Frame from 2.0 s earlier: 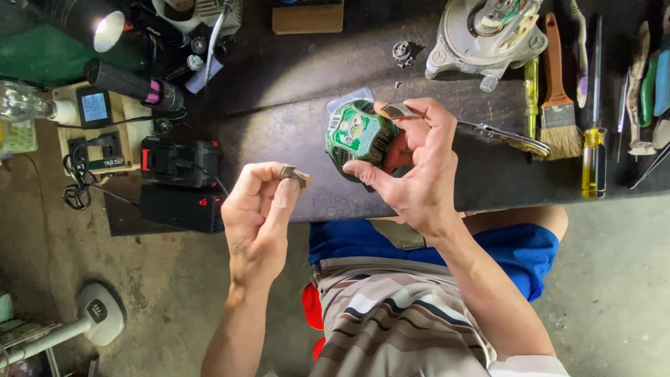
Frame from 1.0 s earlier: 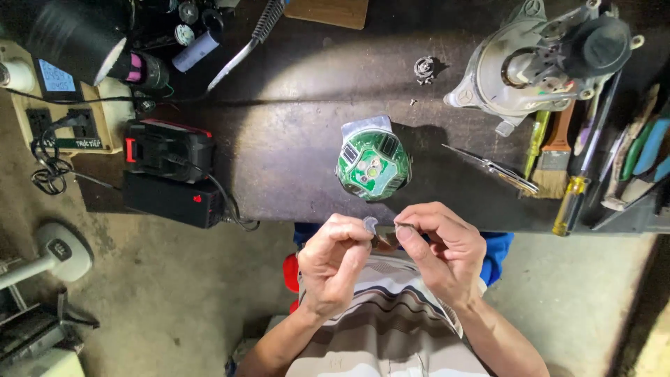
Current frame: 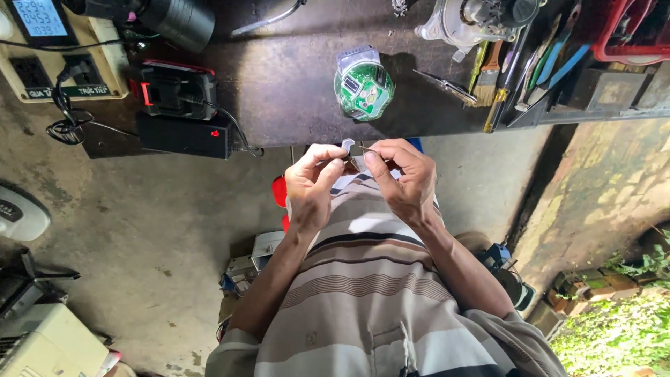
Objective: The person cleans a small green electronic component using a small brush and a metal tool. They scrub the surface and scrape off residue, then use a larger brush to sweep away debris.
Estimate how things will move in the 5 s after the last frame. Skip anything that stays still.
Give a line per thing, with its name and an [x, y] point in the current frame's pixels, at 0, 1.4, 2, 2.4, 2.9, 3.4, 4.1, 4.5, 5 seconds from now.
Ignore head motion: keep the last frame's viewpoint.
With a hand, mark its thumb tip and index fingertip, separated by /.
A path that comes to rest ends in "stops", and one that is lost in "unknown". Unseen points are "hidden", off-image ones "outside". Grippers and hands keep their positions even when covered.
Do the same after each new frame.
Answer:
small grey plastic cover: [349, 148] [359, 106] outside outside outside hidden hidden hidden hidden
left hand: [340, 160]/[343, 154] [347, 117]/[355, 107] outside outside [328, 8]/outside [392, 123]/[342, 76] [357, 122]/[366, 55] [363, 113]/[365, 56] [358, 121]/[366, 58]
right hand: [369, 152]/[370, 159] [365, 110]/[368, 107] [406, 73]/[401, 66] [444, 107]/[443, 102] [455, 50]/[492, 43] [450, 37]/[493, 9] [427, 66]/[441, 53] [355, 99]/[377, 65] [346, 90]/[385, 81]

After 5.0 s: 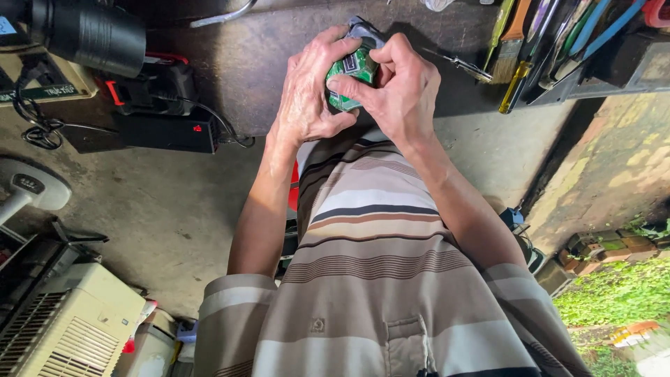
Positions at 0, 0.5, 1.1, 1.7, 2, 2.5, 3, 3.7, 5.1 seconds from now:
green headlamp body: [353, 73] [359, 72] [373, 67] [373, 66] [365, 68] [360, 66] stops
white and purple toothbrush: [541, 16] [541, 16] [541, 16] [541, 16] [515, 51] [469, 114] [375, 96] [369, 101] [360, 122]
left hand: [349, 116]/[355, 43] [355, 118]/[354, 41] [355, 68]/[371, 53] [387, 101]/[363, 43] [381, 101]/[356, 48] [379, 106]/[352, 46] [376, 105]/[351, 49] [375, 103]/[351, 48] [377, 112]/[349, 50]
right hand: [332, 84]/[378, 70] [423, 94]/[420, 87] [574, 76]/[566, 72] [579, 28]/[573, 29] unknown

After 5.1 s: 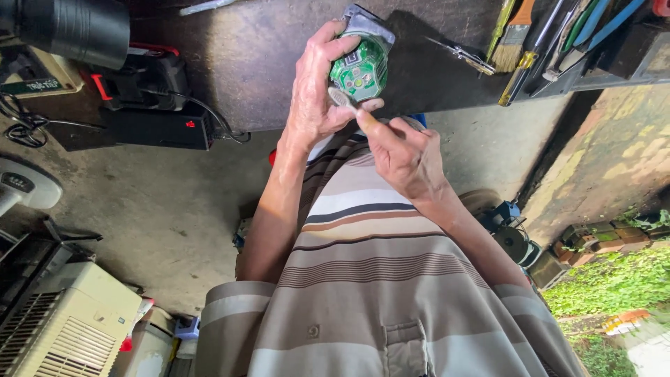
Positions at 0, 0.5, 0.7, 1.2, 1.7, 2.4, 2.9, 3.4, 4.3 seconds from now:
green headlamp body: [361, 61] [359, 63] [362, 77] [354, 112] [341, 104] [324, 87] [328, 82] [327, 75] [339, 74]
white and purple toothbrush: [364, 117] [365, 132] [463, 99] [378, 92] [350, 78] [502, 36] [536, 16] stops
left hand: [381, 106]/[353, 41] [382, 102]/[353, 40] [373, 113]/[350, 50] [365, 152]/[337, 89] [354, 142]/[322, 81] [348, 124]/[310, 70] [354, 117]/[312, 69] [354, 112]/[313, 67] [360, 111]/[323, 54]
right hand: [372, 127]/[361, 111] [372, 140]/[363, 130] [440, 120]/[453, 109] [370, 140]/[383, 85] [360, 130]/[370, 80] [520, 56]/[521, 60] [574, 18]/[588, 6] [511, 16]/[529, 2] [534, 16]/[534, 11]

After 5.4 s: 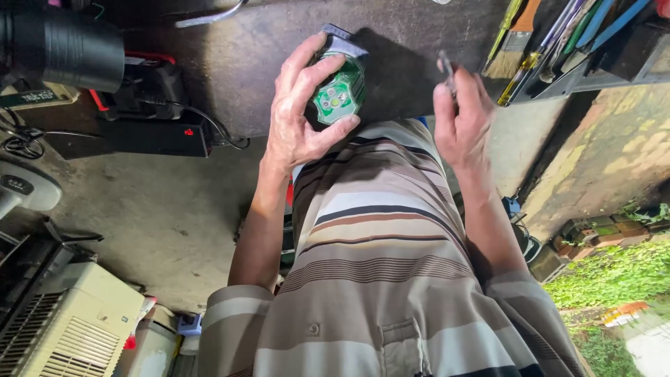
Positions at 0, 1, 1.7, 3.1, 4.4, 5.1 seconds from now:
metal folding knife: [450, 82] [386, 138] [384, 130] [380, 138] [382, 134] [384, 130]
left hand: [358, 117]/[338, 60] [364, 127]/[353, 71] [364, 121]/[352, 75] [362, 121]/[354, 72] stops
right hand: [444, 85]/[446, 66] [373, 138]/[373, 119] [371, 134]/[372, 118] [366, 135]/[368, 118] [370, 131]/[373, 113] [371, 130]/[375, 106]

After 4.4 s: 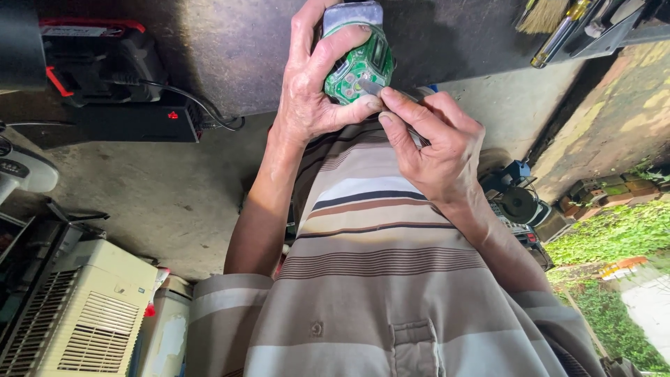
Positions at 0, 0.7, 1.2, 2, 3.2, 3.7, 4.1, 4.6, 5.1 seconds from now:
green headlamp body: [358, 61] [361, 61] [357, 61] [359, 60] [366, 50] [368, 52] [373, 59] [367, 58] [364, 58]
metal folding knife: [398, 112] [402, 110] [397, 110] [400, 104] [398, 105] [399, 103] [437, 95] [410, 115] [408, 114]
left hand: [383, 95]/[364, 34] [383, 93]/[367, 37] [384, 106]/[363, 34] [386, 88]/[365, 32] [374, 96]/[366, 38] [376, 90]/[365, 41] [390, 119]/[354, 30] [380, 102]/[379, 49] [376, 101]/[377, 49]
right hand: [386, 113]/[391, 91] [388, 112]/[394, 83] [387, 115]/[393, 88] [387, 109]/[396, 82] [381, 110]/[403, 59] [380, 108]/[401, 65] [434, 105]/[435, 83] [394, 113]/[402, 65] [386, 112]/[397, 61]

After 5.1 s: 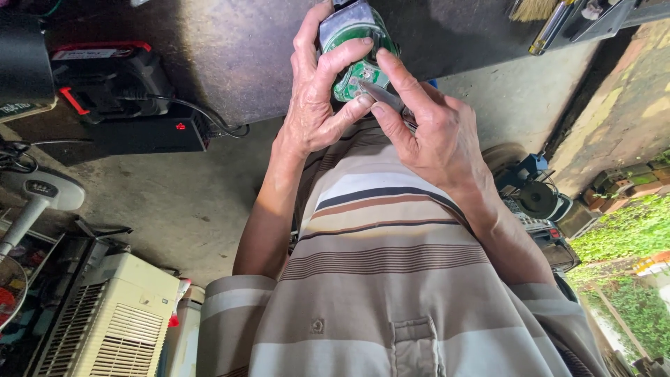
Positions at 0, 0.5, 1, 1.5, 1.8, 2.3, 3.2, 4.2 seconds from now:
green headlamp body: [354, 54] [357, 52] [359, 52] [362, 53] [364, 55] [371, 51] [377, 51] [379, 51]
left hand: [369, 96]/[366, 45] [370, 100]/[368, 46] [372, 92]/[369, 45] [376, 93]/[372, 45] [376, 94]/[372, 45] [396, 111]/[361, 41] [390, 108]/[360, 42] [391, 105]/[361, 44]
right hand: [378, 105]/[385, 54] [376, 105]/[384, 59] [382, 100]/[388, 58] [383, 101]/[386, 60] [388, 100]/[387, 63] [380, 100]/[407, 41] stops

